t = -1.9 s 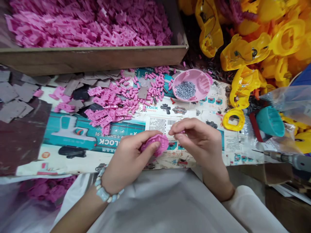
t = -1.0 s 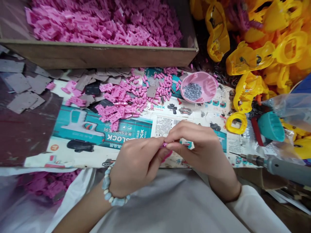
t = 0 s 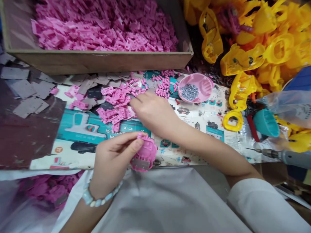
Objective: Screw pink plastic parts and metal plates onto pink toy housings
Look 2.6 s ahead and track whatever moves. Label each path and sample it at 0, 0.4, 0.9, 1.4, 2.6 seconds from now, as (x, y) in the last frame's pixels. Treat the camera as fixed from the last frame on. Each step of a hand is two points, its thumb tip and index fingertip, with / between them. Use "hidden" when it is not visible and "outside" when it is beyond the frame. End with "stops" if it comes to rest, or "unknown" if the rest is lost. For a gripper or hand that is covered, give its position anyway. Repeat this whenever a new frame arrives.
pink toy housing: (144, 153) (152, 146) (159, 137) (161, 138) (169, 143)
small pink plastic pin: (140, 137) (144, 130) (154, 123) hidden hidden
flat pink plastic bracket: hidden (153, 119) (175, 121) (162, 130) (170, 145)
left hand: (144, 140)/(145, 136) (150, 133)/(148, 130) (157, 130)/(154, 121) (159, 133)/(156, 123) (164, 150)/(174, 142)

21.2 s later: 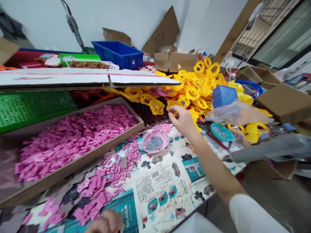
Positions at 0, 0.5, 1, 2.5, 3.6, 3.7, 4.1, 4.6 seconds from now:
pink toy housing: hidden (156, 102) (116, 230) (145, 215) (132, 231) outside outside (127, 225)
small pink plastic pin: hidden hidden (133, 172) (148, 192) (139, 219) (139, 223) (132, 232) (126, 207)
flat pink plastic bracket: hidden hidden hidden hidden hidden hidden (105, 198) (145, 184)
gray metal plate: hidden hidden (117, 226) (146, 230) hidden hidden hidden outside
right hand: (168, 114)/(168, 112) (164, 112)/(160, 109) (133, 177)/(132, 176) (146, 193)/(150, 188) (125, 196)/(125, 192) (116, 194)/(115, 194) (110, 191)/(111, 191) (148, 188)/(147, 182)

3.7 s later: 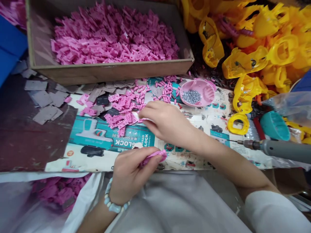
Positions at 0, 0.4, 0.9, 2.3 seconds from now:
pink toy housing: (154, 157) (146, 161) (149, 148) (166, 149)
small pink plastic pin: (163, 153) (156, 155) (150, 135) hidden
flat pink plastic bracket: hidden (133, 118) (168, 127) (167, 147)
left hand: (161, 155)/(161, 154) (152, 155)/(154, 154) (147, 137)/(151, 137) (160, 153)/(165, 144)
right hand: (143, 120)/(141, 120) (139, 113)/(138, 115) (170, 132)/(170, 127) (172, 154)/(171, 144)

